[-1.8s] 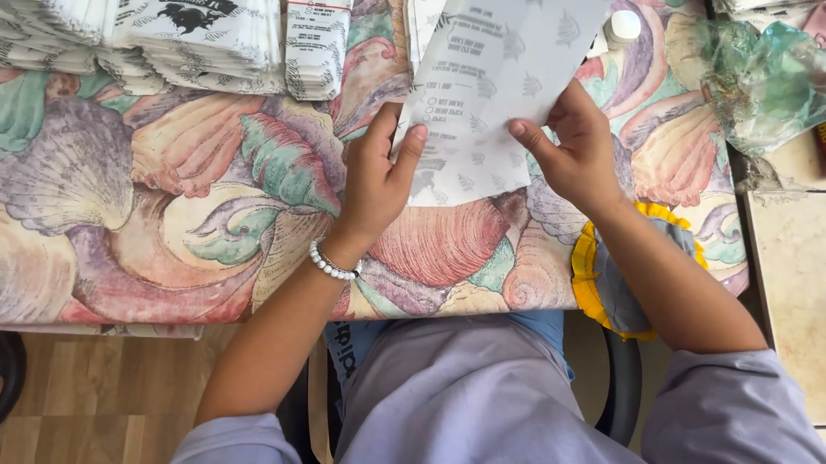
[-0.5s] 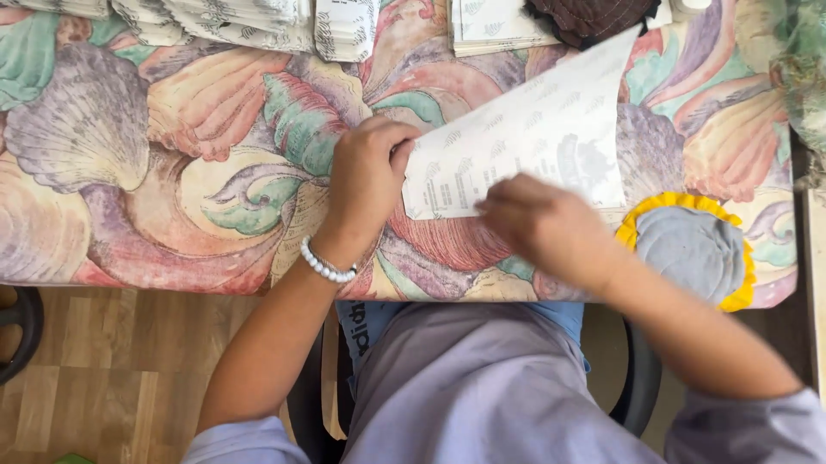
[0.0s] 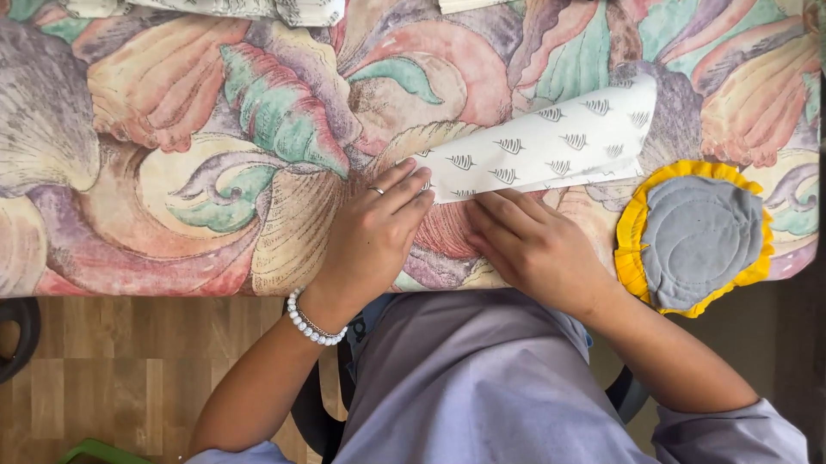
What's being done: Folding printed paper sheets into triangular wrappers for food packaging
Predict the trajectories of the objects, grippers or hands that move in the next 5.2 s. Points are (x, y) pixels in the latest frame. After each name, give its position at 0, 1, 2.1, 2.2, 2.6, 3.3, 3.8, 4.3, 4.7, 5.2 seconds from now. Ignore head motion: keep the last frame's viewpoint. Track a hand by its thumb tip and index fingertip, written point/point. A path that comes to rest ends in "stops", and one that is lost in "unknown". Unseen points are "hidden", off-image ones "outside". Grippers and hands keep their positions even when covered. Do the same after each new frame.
white printed wrapper sheet: (542, 146) (539, 148) (542, 151) (544, 149) (496, 158) (540, 141) (546, 138) (541, 139) (540, 135) (528, 145)
left hand: (424, 206)/(435, 195) (419, 208)/(428, 198) (410, 211)/(423, 201) (412, 208)/(424, 200) (413, 206)/(423, 203) (437, 197)/(467, 194) (453, 189)/(458, 195) (453, 187)/(456, 195) (426, 194)/(503, 178) (447, 197)/(493, 155)
right hand: (473, 234)/(468, 207) (521, 194)/(517, 191) (543, 193)/(536, 185) (519, 186)/(508, 173) (515, 136)/(506, 133) (583, 184)/(569, 176) (571, 187)/(570, 179) (589, 113)/(564, 101) (600, 172)/(590, 171) (527, 166)/(511, 115)

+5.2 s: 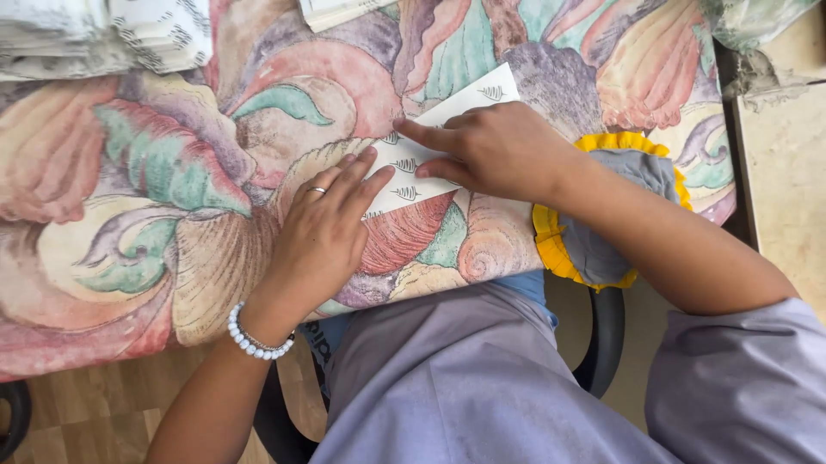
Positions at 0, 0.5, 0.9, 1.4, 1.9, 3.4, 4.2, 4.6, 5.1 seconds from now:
white printed wrapper sheet: (419, 152) (433, 164) (480, 132) (642, 52) (658, 19) stops
white printed wrapper sheet: (342, 8) (342, 8) (342, 8) (342, 8) outside outside outside outside outside
left hand: (357, 215)/(390, 168) (390, 162)/(376, 146) (404, 124)/(389, 128) (353, 9)/outside outside outside outside outside outside
right hand: (428, 171)/(407, 122) (448, 114)/(445, 92) (487, 90)/(511, 104) outside/(689, 5) outside outside outside outside outside

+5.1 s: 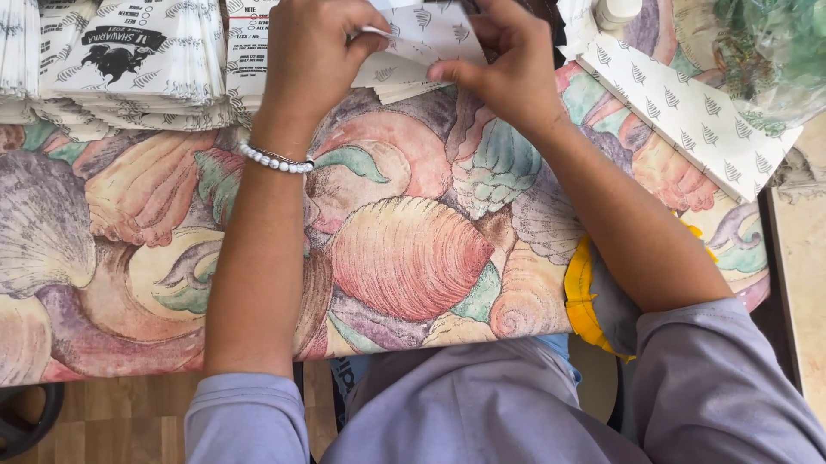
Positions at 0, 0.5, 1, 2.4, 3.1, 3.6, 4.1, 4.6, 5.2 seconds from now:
white printed wrapper sheet: (429, 32) (456, 13) (384, 69) (415, 120) (424, 129) (414, 122) (408, 119) (413, 126) (401, 121)
round dark brown fabric pad: (549, 23) (508, 26) (489, 27) (489, 52) stops
left hand: (391, 38)/(391, 32) outside (368, 5)/outside (350, 153)/(337, 132) (337, 154)/(320, 139) (308, 154)/(298, 123) (303, 150)/(293, 128) (286, 144)/(290, 143) (282, 134)/(285, 158)
right hand: (426, 78)/outside (448, 22)/(476, 23) (473, 42)/(480, 11) (525, 110)/(568, 34) (513, 121)/(550, 50) (506, 121)/(540, 52) (500, 126)/(537, 52) (506, 121)/(541, 54) (512, 115)/(539, 50)

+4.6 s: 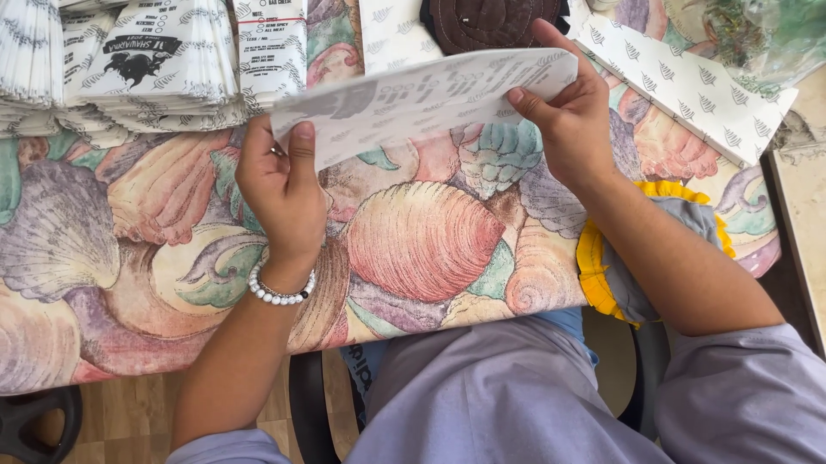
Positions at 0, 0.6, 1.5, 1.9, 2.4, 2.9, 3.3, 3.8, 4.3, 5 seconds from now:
white printed wrapper sheet: (419, 103) (407, 100) (412, 81) (403, 85) (386, 83) (447, 220) (441, 224) (438, 225) (433, 227) (432, 227)
left hand: (301, 123)/(304, 123) (296, 116)/(299, 140) (306, 130)/(304, 103) (307, 126)/(303, 101) (303, 129)/(290, 96) (323, 181)/(253, 134) (357, 155)/(362, 157) (347, 157)/(351, 160) (348, 160)/(347, 165) (323, 150)/(320, 167)
right hand: (508, 94)/(537, 27) (513, 88)/(535, 24) (501, 96)/(517, 66) (526, 63)/outside (427, 19)/(430, 17) (419, 133)/(417, 139) (416, 143)/(418, 144) (421, 150)/(414, 148) (425, 156)/(405, 155) (424, 155)/(376, 155)

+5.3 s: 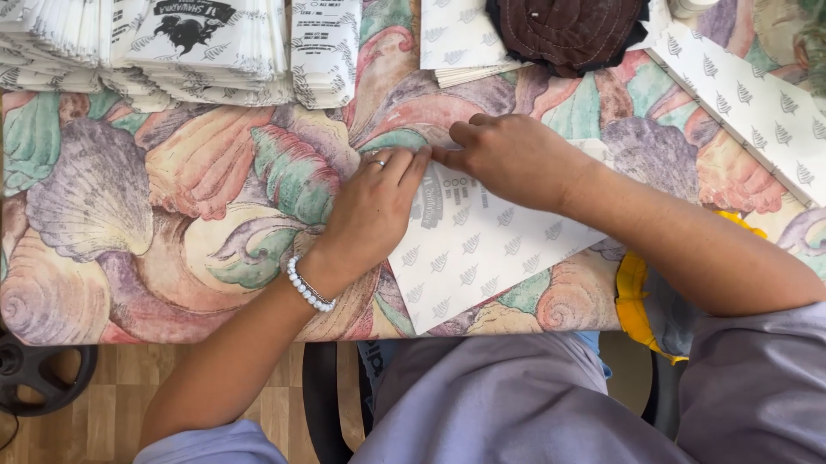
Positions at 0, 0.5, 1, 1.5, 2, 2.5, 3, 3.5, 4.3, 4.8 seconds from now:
white printed wrapper sheet: (480, 232) (492, 226) (493, 224) (494, 225) (493, 224) (492, 224) (484, 231) (492, 223) (490, 163) (526, 224)
left hand: (406, 180)/(429, 153) (407, 185)/(428, 148) (411, 190)/(445, 154) (418, 187)/(453, 152) (417, 186)/(452, 151) (417, 181)/(446, 152) (414, 180)/(436, 154) (496, 187)/(490, 139) (407, 315)/(423, 199) (430, 201)/(432, 176)
right hand: (473, 154)/(449, 157) (552, 155)/(532, 151) (549, 167)/(513, 155) (550, 161)/(517, 154) (651, 127)/(615, 132) (581, 169)/(571, 164) (500, 173)/(495, 166) (584, 161)/(577, 150) (585, 173)/(693, 175) (518, 191)/(516, 174)

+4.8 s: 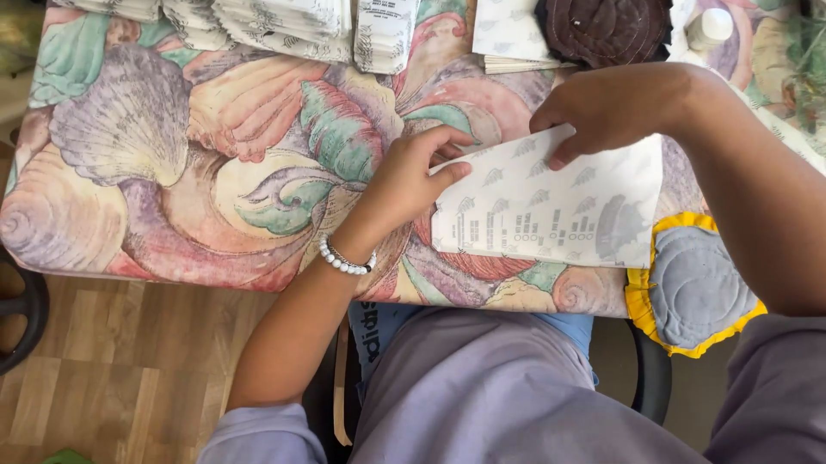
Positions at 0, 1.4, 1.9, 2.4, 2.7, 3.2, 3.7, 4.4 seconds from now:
white printed wrapper sheet: (555, 200) (552, 150) (500, 162) (508, 155) (513, 156) (512, 155) (503, 159) (516, 183)
left hand: (468, 169)/(473, 147) (433, 187)/(445, 173) (392, 141)/(404, 131) (399, 152)/(403, 138) (392, 157)/(399, 139) (393, 152)/(400, 141) (389, 158)/(399, 149) (418, 236)/(420, 232)
right hand: (552, 167)/(548, 155) (480, 242)/(476, 219) (587, 139)/(624, 65) (579, 135)/(579, 118) (580, 139)/(581, 118) (584, 141)/(588, 88) (527, 232)/(520, 224) (492, 254)/(485, 243)

